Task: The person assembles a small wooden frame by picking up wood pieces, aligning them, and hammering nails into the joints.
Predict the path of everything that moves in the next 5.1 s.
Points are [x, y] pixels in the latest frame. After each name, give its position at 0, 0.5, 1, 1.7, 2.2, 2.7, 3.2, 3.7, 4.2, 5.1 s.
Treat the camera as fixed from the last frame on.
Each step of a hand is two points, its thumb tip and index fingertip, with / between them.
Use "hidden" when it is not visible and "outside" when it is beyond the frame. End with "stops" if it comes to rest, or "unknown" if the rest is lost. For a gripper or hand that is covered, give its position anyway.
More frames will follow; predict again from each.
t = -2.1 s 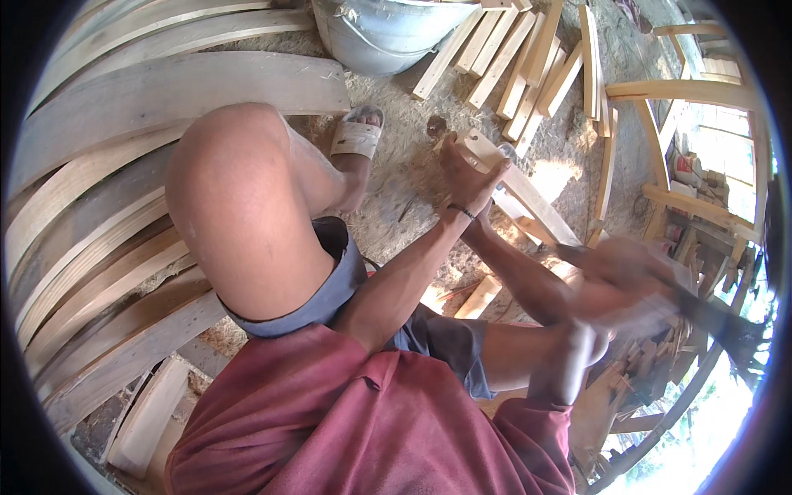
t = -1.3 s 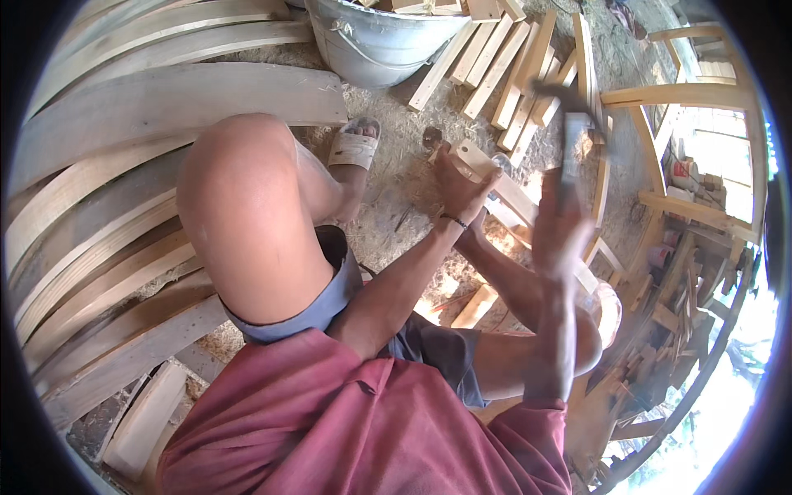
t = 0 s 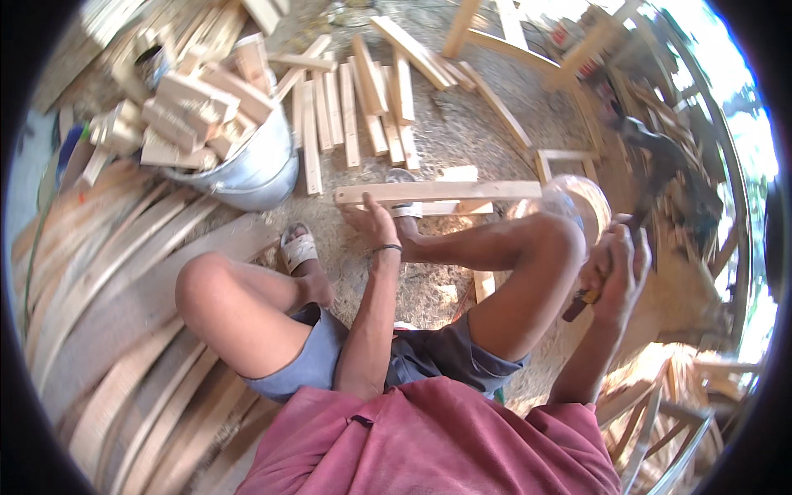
claw hammer: [637, 217] [560, 326] [521, 306] [468, 279] [474, 275] stops
small wooden frame: [439, 198] [444, 203] [445, 198] [443, 201] [449, 198] [466, 195] [456, 195] [447, 198] [445, 199] [454, 195]
rusty nail: hidden hidden hidden [386, 266] [425, 253] [469, 238] [515, 222] [528, 174] [514, 174] [500, 181]
left hand: [365, 191]/[338, 201] [454, 196]/[425, 161] [486, 200]/[486, 173] [493, 201]/[491, 178] [493, 206]/[490, 182] [487, 200]/[500, 170] [485, 201]/[495, 168] [491, 202]/[496, 171] [485, 199]/[492, 175] [484, 202]/[487, 178]
right hand: [620, 224]/[612, 221] [551, 329]/[548, 328] [467, 319]/[467, 312] [459, 274]/[459, 267] [364, 256]/[362, 251] [369, 258]/[367, 252] [503, 235]/[503, 224] [517, 177]/[518, 172] [500, 176]/[505, 176] [477, 209]/[492, 197]

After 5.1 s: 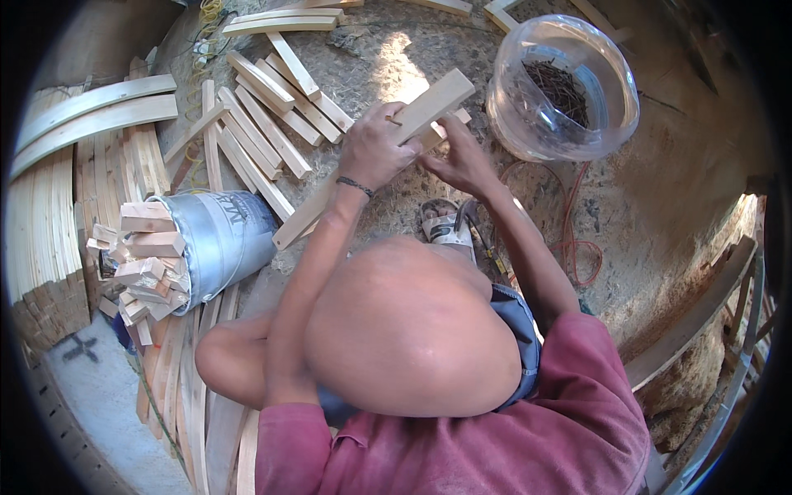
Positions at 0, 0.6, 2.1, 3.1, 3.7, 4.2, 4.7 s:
small wooden frame: [377, 158] [396, 149] [340, 136] [348, 132] [345, 131] [328, 135] [344, 125]
left hand: [417, 140]/[402, 108] [411, 143]/[404, 106] [352, 42]/[356, 48] [361, 84]/[354, 72] [356, 51]/[352, 68] [354, 40]/[347, 59] [363, 79]/[349, 84]
right hand: [421, 149]/[431, 120] [399, 138]/[406, 114] [366, 72]/[372, 68] [372, 89]/[363, 70] [366, 85]/[364, 75] [364, 81]/[369, 84] [373, 98]/[364, 79]

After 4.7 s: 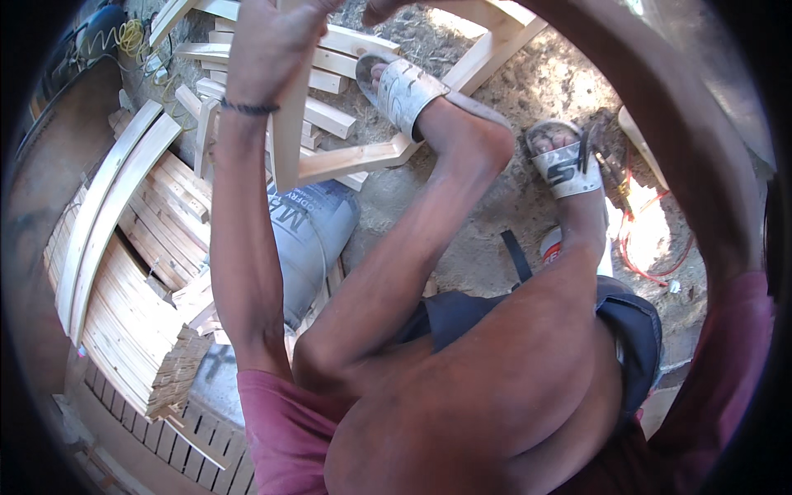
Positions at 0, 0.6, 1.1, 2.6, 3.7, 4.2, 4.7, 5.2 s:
claw hammer: [603, 155] [603, 155] [603, 155] [603, 155] [746, 321] hidden [748, 176] hidden
small wooden frame: [359, 87] [441, 67] [438, 52] [420, 116] [439, 131] [446, 130] [443, 127] [393, 160]
rusty nail: hidden [359, 79] [352, 62] [422, 17] [516, 17] [521, 28] [513, 28] [409, 80]
left hand: outside/[326, 12] [459, 88]/[407, 36] [445, 67]/[397, 20] [483, 71]/[412, 42] [520, 87]/[482, 52] [526, 90]/[483, 66] [530, 92]/[481, 57] [445, 128]/[391, 89]
right hand: [384, 18]/outside [461, 90]/[420, 44] [437, 74]/[405, 29] [547, 95]/[564, 30] [688, 404]/[720, 331] unknown

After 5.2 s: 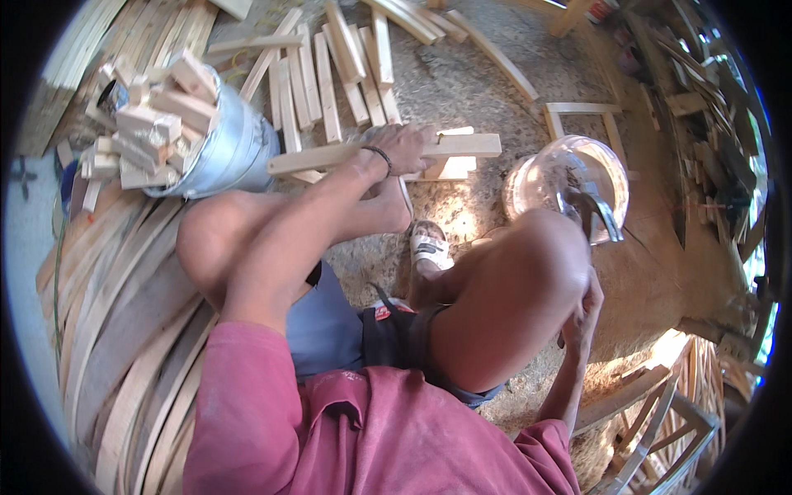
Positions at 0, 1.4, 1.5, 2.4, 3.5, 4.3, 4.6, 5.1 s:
claw hammer: [589, 235] [438, 106] [486, 51] [450, 153] [464, 159] [478, 116] [656, 155] [664, 85]
small wooden frame: [390, 158] [359, 161] [355, 163] [356, 160] [361, 161] stops
rusty nail: [437, 140] [411, 133] [407, 134] hidden [413, 137] [416, 139] [408, 145] [411, 148]
left hand: [429, 164]/[424, 138] [396, 166]/[381, 129] [392, 166]/[379, 125] [399, 165]/[385, 136] [401, 164]/[385, 136] [399, 169]/[383, 139] [398, 167]/[382, 139] [396, 175]/[384, 140]
right hand: [574, 274]/[568, 261] [465, 141]/[470, 140] [492, 106]/[493, 93] [467, 168]/[475, 174] [508, 170]/[513, 164] [493, 139]/[494, 149] [604, 160]/[544, 160] [610, 104]/[552, 94]

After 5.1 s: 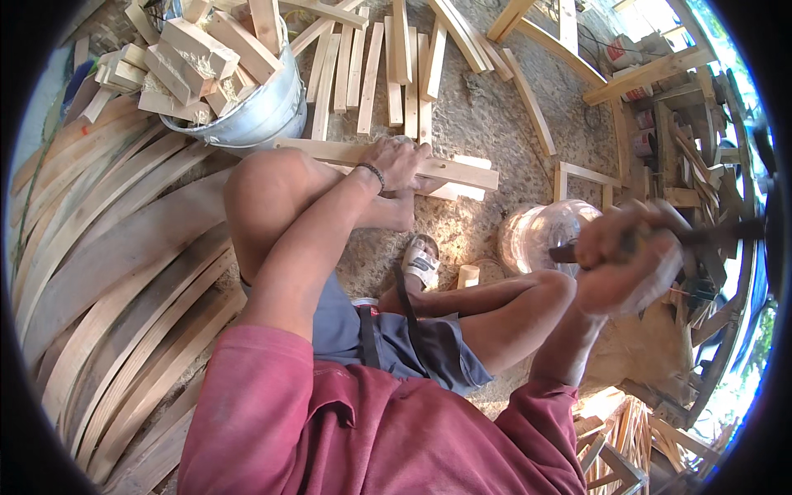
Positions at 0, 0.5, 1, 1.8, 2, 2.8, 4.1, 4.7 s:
claw hammer: [693, 238] [546, 156] [491, 209] [476, 247] [483, 263] [485, 262] [477, 255] [478, 257]
right hand: [655, 224]/[621, 199] [527, 195]/[525, 200] [486, 222]/[493, 232] [467, 259]/[467, 265] [481, 257]/[474, 263] [492, 249]/[477, 252] [482, 243]/[470, 247] [484, 243]/[472, 247]

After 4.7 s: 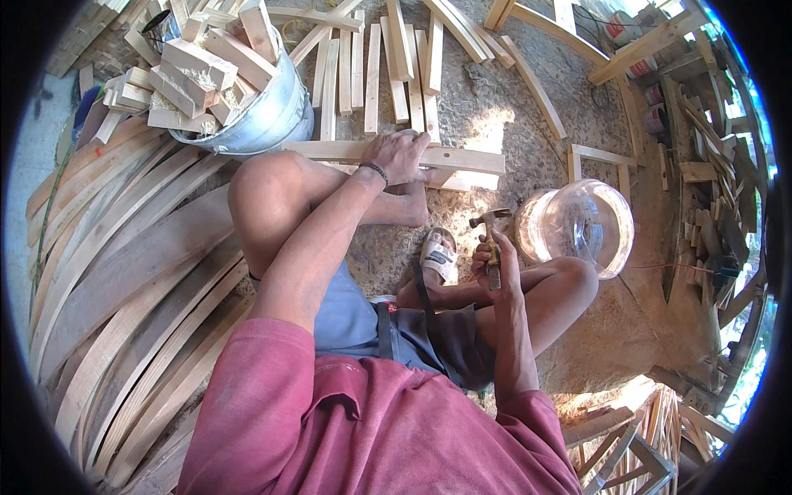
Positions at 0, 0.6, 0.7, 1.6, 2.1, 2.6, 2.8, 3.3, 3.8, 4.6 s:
claw hammer: [491, 245] [489, 242] [489, 241] [475, 237] [478, 236] [517, 222] [524, 204] [472, 179] [478, 153] [583, 259]
small wooden frame: [400, 162] [398, 158] [399, 159] [397, 157] [397, 158] [401, 162] [403, 152] [416, 118] [397, 76] [427, 160]
left hand: [430, 174]/[418, 145] [431, 173]/[417, 143] [431, 172]/[417, 142] [435, 174]/[425, 137] [431, 170]/[417, 143] [435, 175]/[419, 146] [425, 167]/[409, 139] [396, 136]/[382, 114] [371, 151]/[360, 129] [530, 205]/[533, 195]
right hand: [496, 231]/[484, 236] [490, 229]/[486, 239] [488, 230]/[486, 238] [471, 231]/[469, 236] [475, 232]/[469, 234] [497, 225]/[507, 215] [501, 207]/[498, 200] [483, 176]/[468, 169] [457, 173]/[456, 165] [571, 259]/[562, 259]

